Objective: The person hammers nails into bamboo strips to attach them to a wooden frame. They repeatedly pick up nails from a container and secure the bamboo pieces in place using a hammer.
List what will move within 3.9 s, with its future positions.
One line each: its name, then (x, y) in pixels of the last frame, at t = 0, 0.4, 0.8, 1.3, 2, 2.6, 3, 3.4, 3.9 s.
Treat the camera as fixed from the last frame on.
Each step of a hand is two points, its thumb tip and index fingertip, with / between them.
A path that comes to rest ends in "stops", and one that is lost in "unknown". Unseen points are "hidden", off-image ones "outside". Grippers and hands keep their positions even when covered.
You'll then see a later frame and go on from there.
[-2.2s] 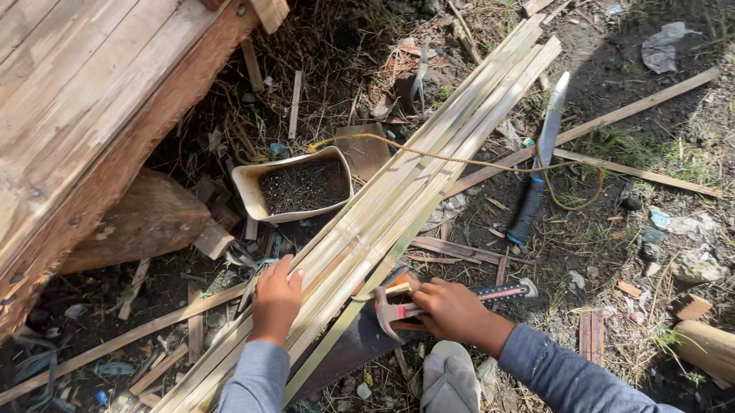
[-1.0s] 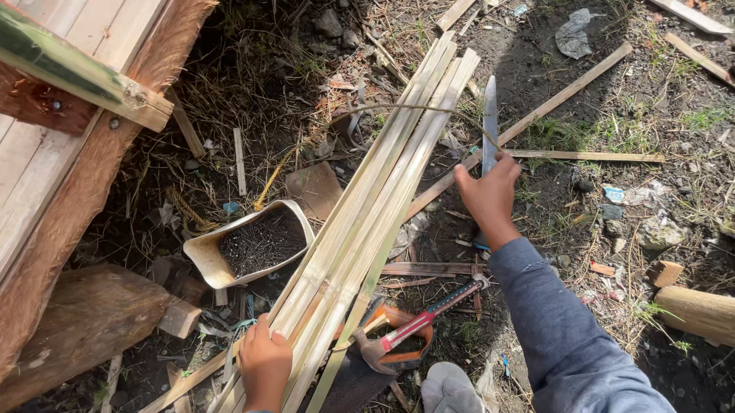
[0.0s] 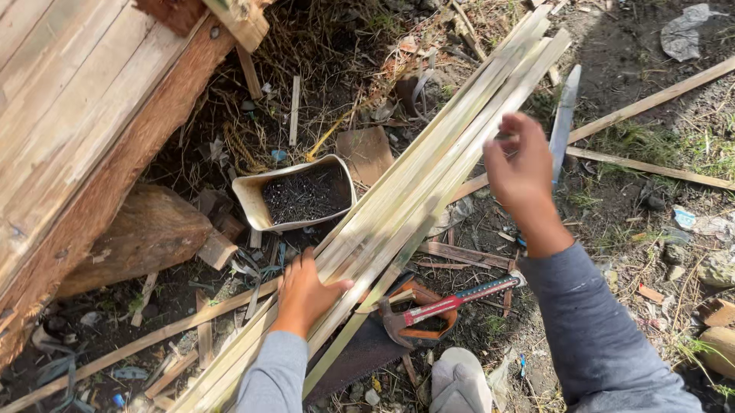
bundle of bamboo strips: (379, 229) (373, 247) (361, 260) (313, 327) (351, 309) (287, 330) (308, 297) (338, 274) (341, 266)
left hand: (350, 282)/(305, 248) (346, 267)/(319, 250) (370, 300)/(335, 267) (366, 305)/(337, 273) (364, 294)/(363, 302) (296, 353)/(255, 322) (317, 286)/(295, 267) (310, 290)/(297, 283) (289, 280)/(290, 278)
right hand: (483, 140)/(498, 121) (424, 194)/(427, 195) (436, 173)/(421, 167) (449, 156)/(435, 146) (476, 139)/(478, 132) (383, 259)/(377, 263) (477, 192)/(488, 182) (490, 179)/(488, 180) (488, 178)/(507, 166)

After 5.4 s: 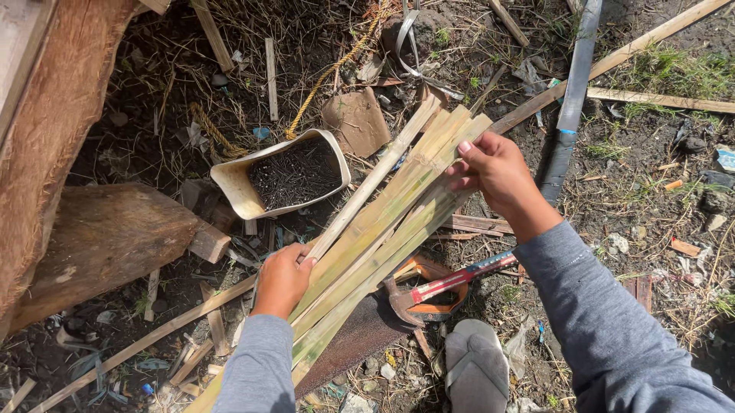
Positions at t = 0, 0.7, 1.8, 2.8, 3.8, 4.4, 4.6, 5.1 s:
bundle of bamboo strips: (342, 264) (355, 268) (364, 271) (353, 266) (343, 264) (341, 262) (342, 262) (334, 254)
left hand: (311, 262)/(305, 252) (320, 264)/(327, 268) (333, 267)/(312, 266) (352, 278)/(337, 256) (329, 265)/(332, 259) (332, 264)/(330, 259) (349, 273)/(333, 255) (332, 269)/(316, 252)
right hand: (460, 140)/(454, 143) (487, 167)/(475, 161) (485, 173)/(473, 170) (467, 133)/(473, 123) (470, 139)/(473, 123) (459, 132)/(467, 135) (457, 124)/(464, 129) (492, 166)/(503, 159)

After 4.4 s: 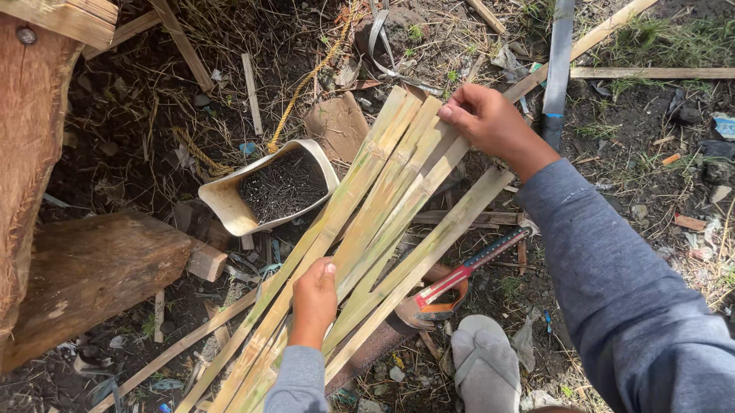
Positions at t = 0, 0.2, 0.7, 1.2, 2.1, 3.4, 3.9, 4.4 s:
red-handled claw hammer: (455, 276) (455, 276) (455, 276) (455, 276) (455, 276) (455, 276) (455, 276) (467, 324)
bundle of bamboo strips: (350, 258) (351, 259) (343, 256) (342, 258) (368, 225) stops
green bamboo strip: hidden hidden hidden (392, 258) (380, 267) (496, 127) (282, 125) hidden
left hand: (331, 265)/(329, 260) (347, 272)/(330, 256) (329, 270)/(311, 254) (351, 275)/(337, 258) (365, 302)/(355, 283) (399, 358)/(358, 319) outside/(308, 393) outside
right hand: (441, 114)/(452, 116) (438, 106)/(447, 110) (482, 146)/(493, 137) (478, 168)/(467, 155) (480, 138)/(481, 130) (484, 191)/(465, 140) (416, 293)/(402, 270) (485, 330)/(480, 305)

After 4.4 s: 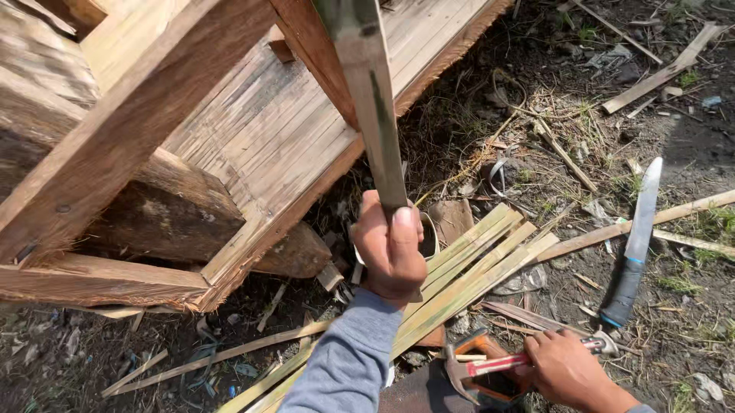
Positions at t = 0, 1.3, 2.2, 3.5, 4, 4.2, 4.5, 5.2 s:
red-handled claw hammer: (508, 363) (442, 196) (421, 125) (419, 122) (422, 115) (417, 121) (416, 129) (411, 129)
green bamboo strip: (370, 98) outside outside (320, 15) outside outside outside outside
left hand: (399, 202)/(407, 202) (365, 80)/(374, 68) outside (389, 197)/(388, 201) (400, 117)/(409, 100) (426, 27)/(429, 15) (417, 19)/(420, 17) (422, 53)/(434, 46)
right hand: (523, 361)/(523, 339) (415, 190)/(403, 182) (385, 114)/(387, 109) (386, 99)/(380, 103) (389, 93)/(381, 98) (399, 91)/(391, 96) (392, 97)/(389, 101) (393, 94)/(393, 91)

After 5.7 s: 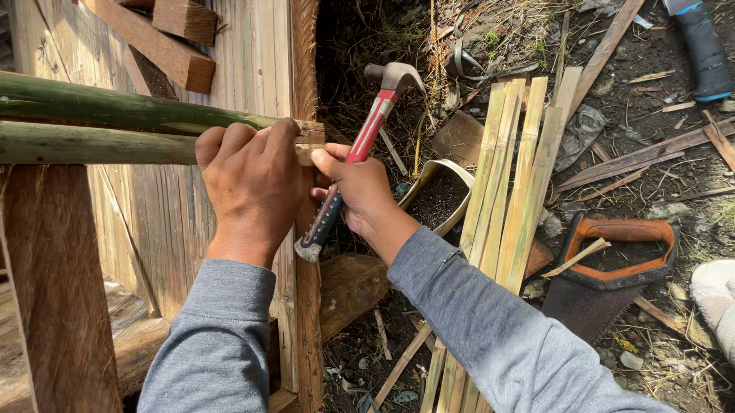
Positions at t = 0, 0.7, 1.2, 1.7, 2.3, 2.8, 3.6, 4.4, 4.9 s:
red-handled claw hammer: (361, 149) (362, 245) (387, 244) (382, 233) (360, 222) (431, 268) (388, 210) (365, 216) (392, 244)
green bamboo strip: (138, 146) (120, 145) (109, 150) (110, 144) (104, 127) (94, 142) (100, 139) (95, 135) (119, 153)
left hand: (297, 146)/(293, 137) (297, 158)/(300, 157) (294, 157)/(294, 160) (273, 162)/(288, 144) (263, 157)/(281, 144) (262, 163)/(277, 152) (268, 164)/(282, 129) (269, 167)/(274, 136) (268, 249)/(238, 227)
right hand: (325, 167)/(325, 160) (367, 267)/(348, 272) (385, 270)/(358, 277) (384, 248)/(362, 266) (377, 259)/(355, 274) (380, 266)/(358, 271) (397, 243)/(372, 256) (384, 229)/(367, 261) (403, 243)/(405, 289)

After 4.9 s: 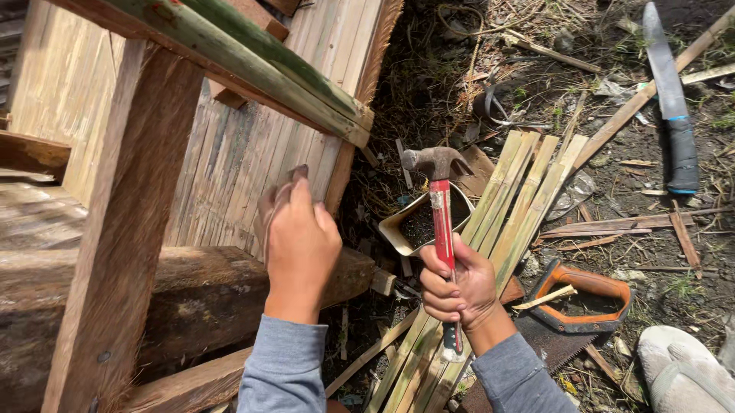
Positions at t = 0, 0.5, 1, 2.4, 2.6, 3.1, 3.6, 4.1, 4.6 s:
red-handled claw hammer: (442, 229) (452, 221) (464, 221) (379, 212) (390, 190) (342, 202) (310, 194) (318, 198) (364, 215)
green bamboo strip: (247, 67) (247, 67) (247, 67) (247, 67) (247, 67) (181, 70) (210, 76) (234, 81) (241, 82)
small metal nail: hidden hidden hidden (233, 214) (225, 189) hidden hidden hidden hidden
left hand: (323, 210)/(302, 182) (305, 255)/(299, 215) (416, 220)/(408, 219) (227, 210)/(218, 185) (214, 181)/(216, 170) outside unknown
right hand: (452, 232)/(447, 272) (469, 221)/(461, 254) (465, 235)/(466, 243) (375, 229)/(368, 244) (378, 217)/(370, 235) (341, 225)/(333, 244) (314, 220)/(314, 240) (308, 233)/(308, 250) (322, 265)/(308, 265)

